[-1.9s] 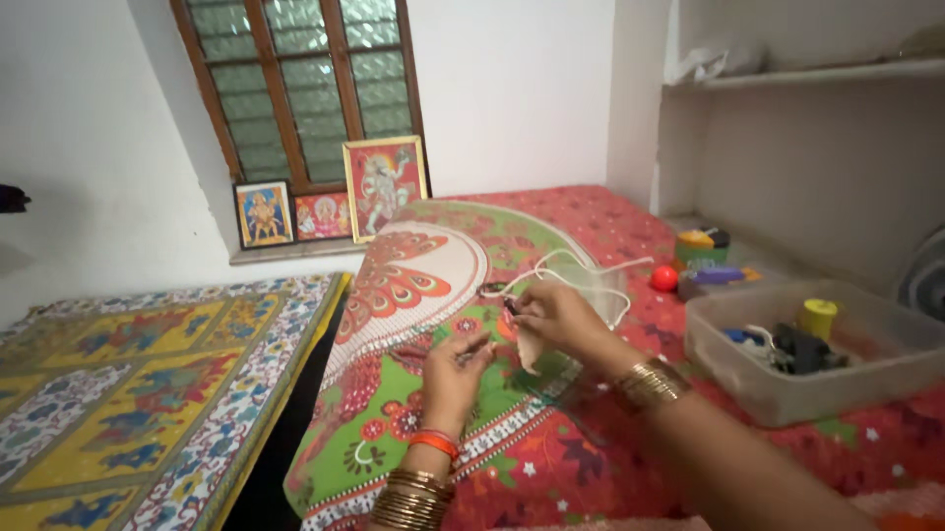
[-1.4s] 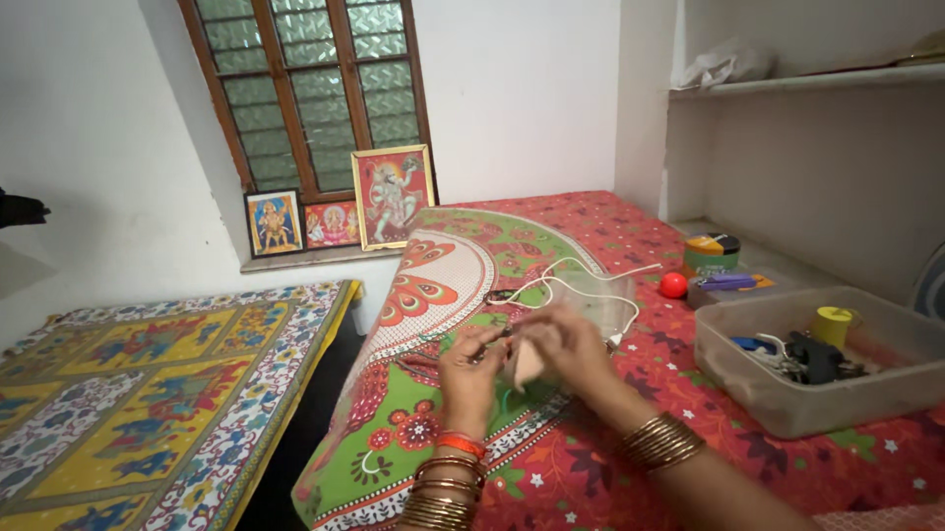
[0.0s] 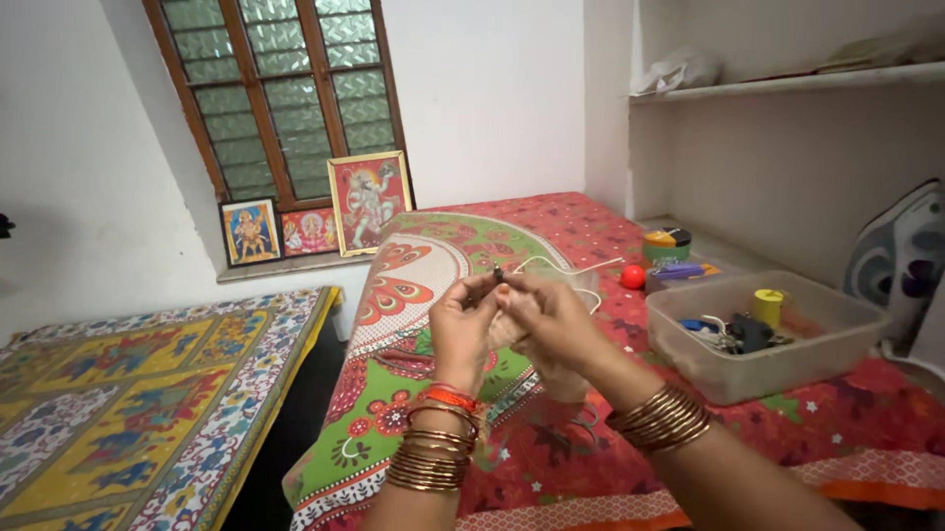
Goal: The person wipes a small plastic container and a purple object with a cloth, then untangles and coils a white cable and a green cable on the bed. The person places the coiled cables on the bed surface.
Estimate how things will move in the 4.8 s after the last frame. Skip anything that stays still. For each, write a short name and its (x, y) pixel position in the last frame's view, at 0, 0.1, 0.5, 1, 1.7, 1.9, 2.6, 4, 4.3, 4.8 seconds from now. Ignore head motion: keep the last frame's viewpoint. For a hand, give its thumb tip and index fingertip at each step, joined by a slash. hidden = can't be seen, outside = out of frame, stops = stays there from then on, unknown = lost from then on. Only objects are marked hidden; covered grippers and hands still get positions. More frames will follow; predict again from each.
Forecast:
beige cloth: (539, 354) (542, 362) (522, 353) (543, 390) (566, 416) (574, 417) (639, 408) (605, 392) (616, 390) (549, 388)
black probe with green cable: (495, 280) (493, 284) (500, 301) (456, 309) (404, 301) (372, 303) (281, 339) (361, 306) (278, 326) (447, 300)
left hand: (498, 292)/(498, 277) (501, 293)/(498, 281) (511, 301)/(506, 300) (456, 285)/(471, 293) (451, 293)/(467, 300) (409, 289)/(425, 292) (283, 332)/(293, 321) (384, 325)/(394, 332) (308, 333)/(320, 335) (475, 313)/(496, 320)
right hand: (505, 299)/(495, 281) (504, 313)/(493, 289) (514, 331)/(510, 294) (520, 347)/(507, 316) (537, 383)/(514, 350) (548, 386)/(522, 352) (601, 375)/(576, 352) (570, 362)/(565, 340) (585, 359)/(582, 335) (535, 361)/(540, 353)

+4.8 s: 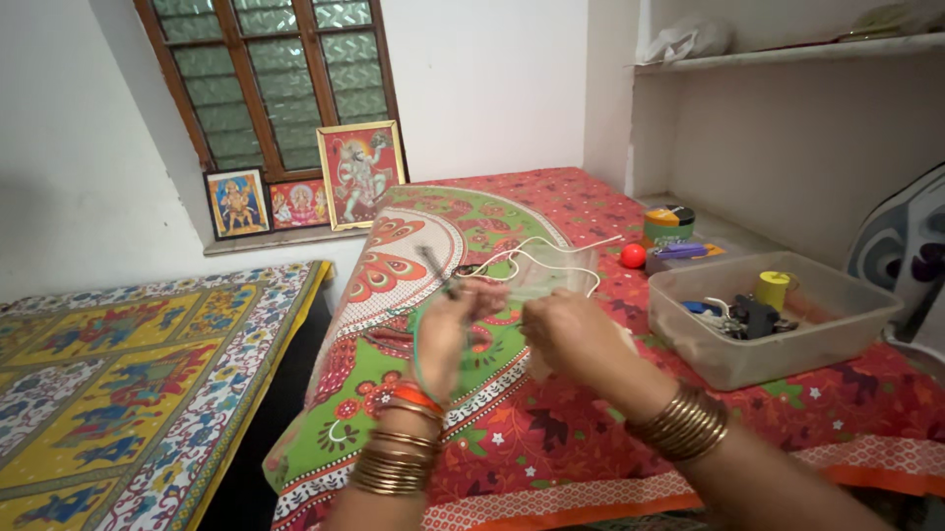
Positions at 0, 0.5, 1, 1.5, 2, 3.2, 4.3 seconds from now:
beige cloth: (543, 364) (619, 336) (565, 353) (578, 361) (579, 352) (587, 355) (525, 328)
black probe with green cable: (437, 271) (507, 291) (389, 260) (483, 175) (567, 232) (570, 263) (570, 263)
red probe with green cable: (390, 335) (390, 335) (390, 335) (390, 335) (390, 335) hidden (411, 303)
left hand: (467, 285)/(489, 292) (503, 314)/(498, 322) (411, 280)/(423, 285) (492, 202)/(496, 212) (547, 239)/(547, 230) (440, 301)/(443, 302) (394, 289)/(408, 290)
right hand: (529, 336)/(535, 328) (526, 323)/(537, 317) (553, 349)/(567, 331) (575, 348)/(583, 336) (568, 353)/(581, 332) (585, 357)/(588, 339) (523, 296)/(525, 289)

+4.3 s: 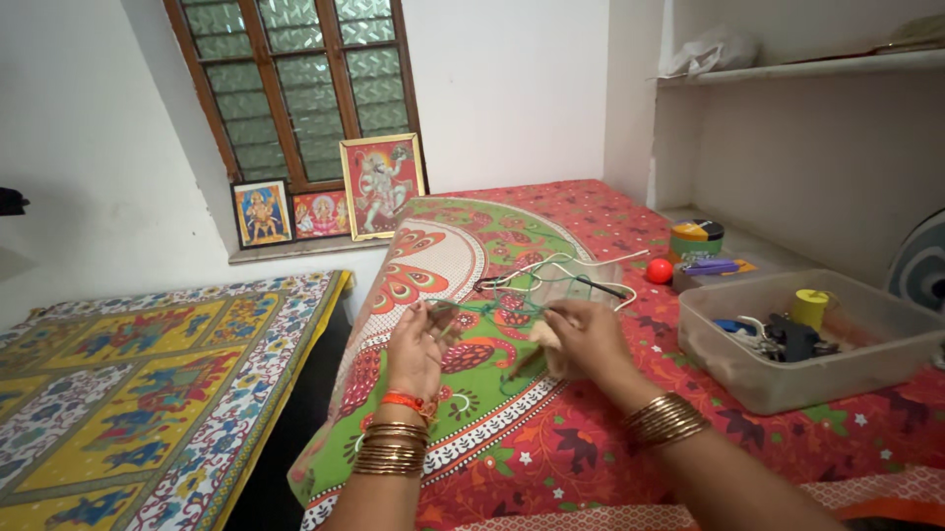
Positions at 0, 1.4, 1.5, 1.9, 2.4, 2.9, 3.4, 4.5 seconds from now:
beige cloth: (551, 347) (589, 346) (598, 361) (556, 374) (560, 363) (597, 297) (537, 339) (571, 341)
red probe with green cable: (437, 320) (404, 332) (404, 332) (413, 340) (414, 324) (513, 319) (520, 343) (525, 339)
left hand: (420, 306)/(434, 307) (386, 326)/(388, 322) (387, 329)/(387, 325) (409, 329)/(411, 327) (432, 319)/(427, 324) (510, 345)/(512, 337) (527, 367)/(533, 362) (525, 369)/(527, 369)
right hand: (548, 315)/(550, 308) (579, 309)/(571, 305) (577, 328)/(565, 325) (537, 352)/(515, 336) (540, 333)/(539, 328) (608, 256)/(598, 259) (551, 310)/(535, 307) (597, 296)/(581, 290)

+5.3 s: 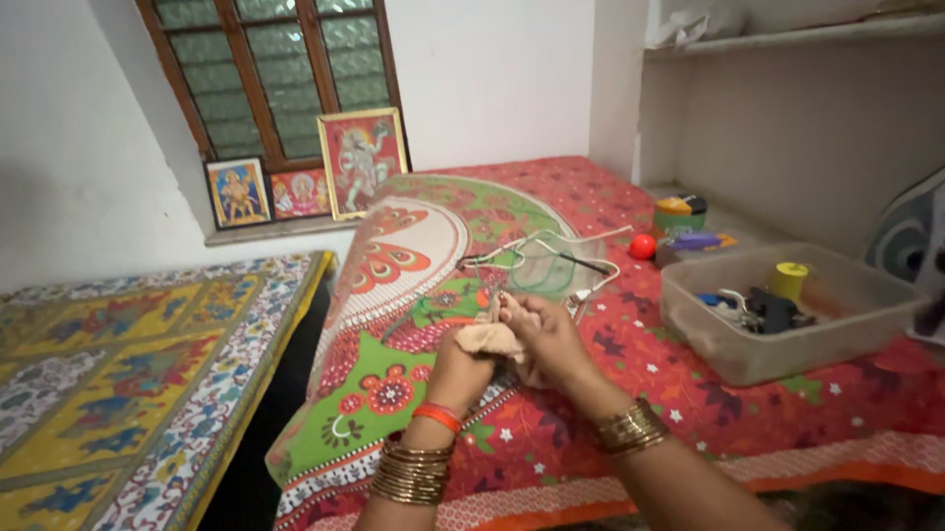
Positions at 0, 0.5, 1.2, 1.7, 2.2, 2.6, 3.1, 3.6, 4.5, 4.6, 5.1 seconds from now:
beige cloth: (499, 342) (498, 344) (489, 351) (491, 341) (505, 361) (540, 370) (584, 360) (657, 331) (588, 348) (571, 367) (562, 344)
red probe with green cable: (493, 310) (496, 310) (472, 314) (433, 309) (427, 315) (395, 272) (259, 272) (245, 305) (462, 292) (471, 291) (433, 284)
left hand: (499, 345)/(507, 334) (501, 346)/(507, 336) (486, 318)/(491, 307) (418, 302)/(422, 292) (489, 312)/(495, 307) (447, 268)/(456, 269) (314, 248)/(326, 247) (292, 287)/(301, 287) (479, 319)/(487, 319) (484, 322)/(489, 327) (460, 308)/(474, 309)
right hand: (506, 313)/(497, 305) (505, 314)/(498, 312) (495, 336)/(490, 318) (496, 341)/(499, 313) (505, 327)/(494, 327) (516, 328)/(516, 338) (549, 348)/(563, 342) (562, 333)/(578, 334) (566, 315)/(568, 305) (536, 326)/(535, 316) (552, 298)/(549, 303)

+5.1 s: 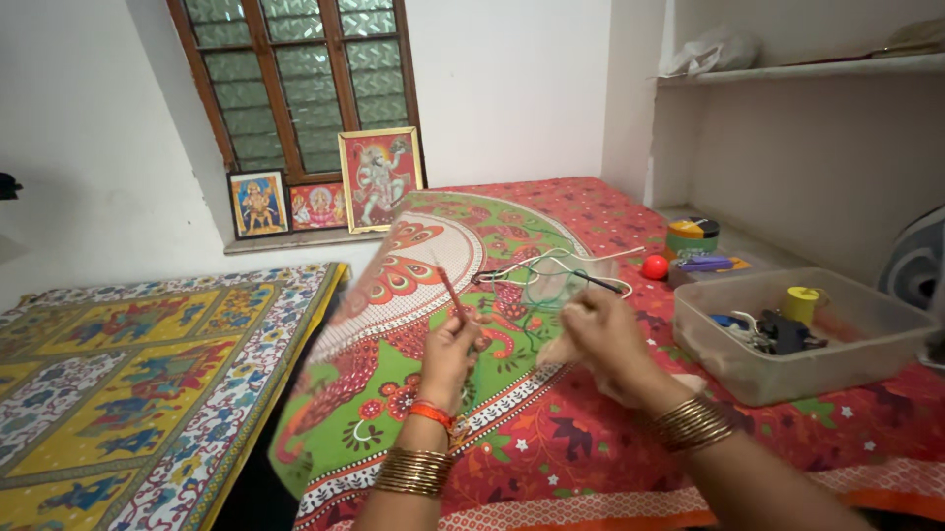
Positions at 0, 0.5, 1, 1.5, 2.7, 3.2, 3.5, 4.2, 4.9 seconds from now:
beige cloth: (576, 357) (629, 355) (631, 338) (503, 348) (568, 363) (616, 352) (631, 341) (621, 338) (563, 280)
red probe with green cable: (452, 295) (321, 305) (366, 287) (464, 275) (362, 274) (238, 294) (170, 309) (146, 213) (480, 245)
left hand: (477, 319)/(490, 321) (362, 311)/(372, 307) (388, 311)/(398, 310) (469, 306)/(478, 310) (391, 294)/(400, 294) (287, 305)/(290, 301) (227, 312)/(225, 308) (209, 230)/(217, 225) (474, 260)/(474, 259)
right hand: (567, 312)/(564, 317) (616, 337)/(635, 320) (629, 285)/(644, 282) (495, 275)/(482, 257) (563, 332)/(574, 322) (619, 324)/(620, 309) (629, 311)/(629, 300) (605, 339)/(613, 345) (592, 263)/(592, 254)

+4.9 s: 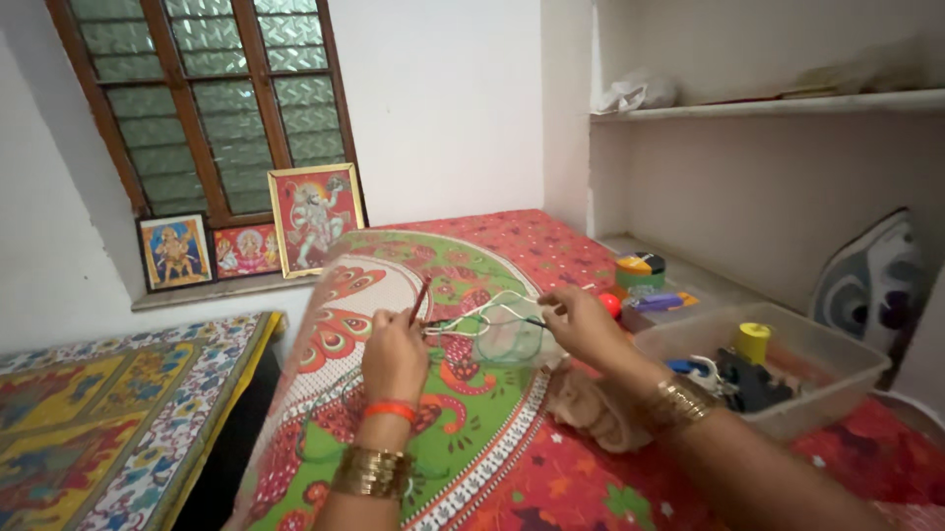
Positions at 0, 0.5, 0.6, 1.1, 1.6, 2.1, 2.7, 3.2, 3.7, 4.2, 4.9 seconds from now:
black probe with green cable: (536, 322) (536, 322) (536, 322) (529, 324) (479, 253) (438, 314) (445, 301) (449, 300) (395, 229) (99, 152) outside
red probe with green cable: (419, 301) (371, 293) (375, 291) (389, 294) (393, 288) (428, 299) (432, 308) (440, 312) (386, 238) (82, 161) outside
left hand: (414, 320)/(414, 317) (393, 304)/(416, 304) (394, 305)/(417, 304) (407, 316)/(421, 315) (408, 313)/(420, 308) (428, 327)/(443, 331) (434, 332)/(448, 344) (447, 343)/(450, 351) (410, 269)/(421, 269) (153, 170)/(177, 165) (5, 308)/(31, 309)
right hand: (546, 313)/(544, 302) (508, 283)/(516, 288) (506, 282)/(508, 288) (539, 332)/(540, 323) (493, 252)/(474, 249) (447, 299)/(425, 286) (455, 283)/(433, 276) (444, 307)/(428, 325) (411, 304)/(395, 283) (429, 265)/(443, 303) (557, 291)/(575, 315)

